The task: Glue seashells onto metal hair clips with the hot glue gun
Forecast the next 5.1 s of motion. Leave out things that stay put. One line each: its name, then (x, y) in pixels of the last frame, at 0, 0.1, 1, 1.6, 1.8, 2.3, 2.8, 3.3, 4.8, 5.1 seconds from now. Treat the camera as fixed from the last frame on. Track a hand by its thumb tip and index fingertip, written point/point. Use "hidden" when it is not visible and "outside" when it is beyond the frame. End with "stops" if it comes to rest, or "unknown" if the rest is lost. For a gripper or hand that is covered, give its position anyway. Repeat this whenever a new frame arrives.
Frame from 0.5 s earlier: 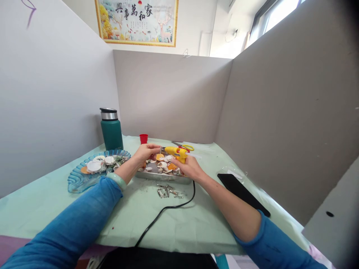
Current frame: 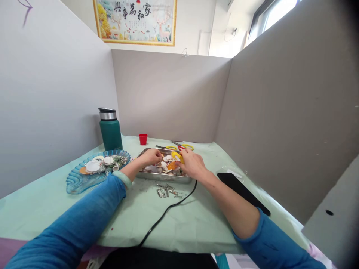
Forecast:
yellow hot glue gun: (178, 156) (178, 155) (175, 170) (175, 170) (175, 170) (175, 170) (175, 170) (175, 170) (191, 144) (187, 146)
small grayish-white seashell: (162, 148) (162, 148) (167, 148) (169, 149) (170, 150) (171, 153) (172, 155) (172, 154) (161, 146) hidden
small white seashell: hidden hidden hidden (176, 150) (175, 151) (173, 153) (174, 155) (174, 154) (162, 146) hidden
left hand: (162, 161)/(162, 161) (163, 162)/(163, 161) (169, 148)/(164, 148) (171, 146)/(168, 148) (172, 148)/(169, 149) (172, 152)/(171, 152) (174, 153)/(172, 154) (174, 153)/(172, 154) (164, 148)/(160, 147) (167, 151)/(167, 144)
right hand: (177, 162)/(181, 156) (178, 161)/(181, 155) (175, 158)/(177, 159) (178, 150)/(179, 153) (178, 151)/(179, 152) (176, 152)/(176, 154) (176, 154)/(176, 156) (175, 154)/(176, 156) (181, 149)/(182, 150) (179, 153)/(180, 153)

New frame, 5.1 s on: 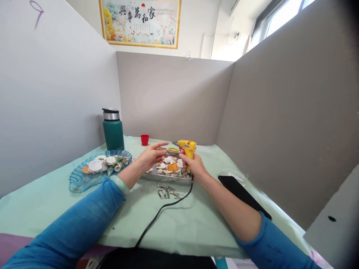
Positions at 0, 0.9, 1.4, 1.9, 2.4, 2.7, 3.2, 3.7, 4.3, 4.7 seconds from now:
yellow hot glue gun: (188, 148) (187, 148) (187, 149) (187, 149) (187, 149) (187, 148) (186, 148) (186, 148) (184, 149) (182, 151)
left hand: (168, 152)/(169, 145) (160, 154)/(164, 151) (162, 154)/(168, 154) (155, 153)/(158, 152) (123, 151)/(126, 148) (142, 157)/(144, 158) (145, 169)/(148, 168) (153, 168)/(156, 169) (171, 165)/(169, 165) (175, 165)/(175, 160)
right hand: (180, 154)/(181, 154) (178, 156)/(180, 155) (178, 156)/(180, 155) (179, 156)/(180, 155) (178, 156)/(180, 156) (178, 156)/(180, 156) (178, 157)/(180, 156) (178, 157)/(180, 156) (176, 158)/(179, 156) (174, 161)/(176, 158)

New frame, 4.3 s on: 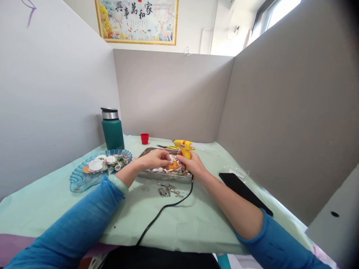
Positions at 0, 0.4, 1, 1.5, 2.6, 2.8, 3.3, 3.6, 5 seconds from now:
small pale ribbed seashell: hidden hidden hidden hidden (156, 157) (162, 156) (164, 156) (163, 152) (162, 148)
left hand: (171, 164)/(170, 163) (176, 164)/(176, 159) (161, 163)/(156, 168) (148, 164)/(150, 161) (157, 158)/(156, 158) (163, 156)/(163, 156) (165, 157)/(167, 154) (165, 154)/(163, 151) (164, 148)/(161, 146)
right hand: (177, 156)/(179, 155) (175, 159)/(176, 156) (178, 158)/(180, 153) (178, 159)/(179, 154) (177, 161)/(178, 156) (176, 161)/(178, 156) (175, 160)/(178, 156) (177, 155)/(178, 154) (175, 157)/(177, 169)

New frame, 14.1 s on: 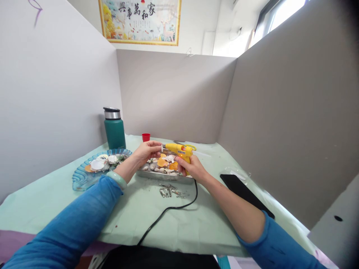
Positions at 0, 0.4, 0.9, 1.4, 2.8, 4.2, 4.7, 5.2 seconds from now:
yellow hot glue gun: (182, 151) (181, 152) (181, 152) (181, 153) (181, 152) (166, 159) (158, 164) (158, 164)
small pale ribbed seashell: (162, 149) (162, 148) (162, 148) (161, 147) (162, 148) (154, 140) (158, 140) (161, 143)
left hand: (163, 148)/(162, 145) (162, 148)/(161, 145) (162, 148)/(161, 145) (162, 147)/(160, 144) (162, 148)/(161, 145) (155, 141)/(153, 139) (159, 142)/(157, 139) (163, 143)/(161, 141)
right hand: (176, 158)/(180, 169) (175, 159)/(179, 170) (175, 159)/(179, 169) (175, 159)/(179, 170) (175, 158)/(178, 169) (165, 163)/(168, 159) (176, 174)/(173, 173) (176, 175)/(174, 176)

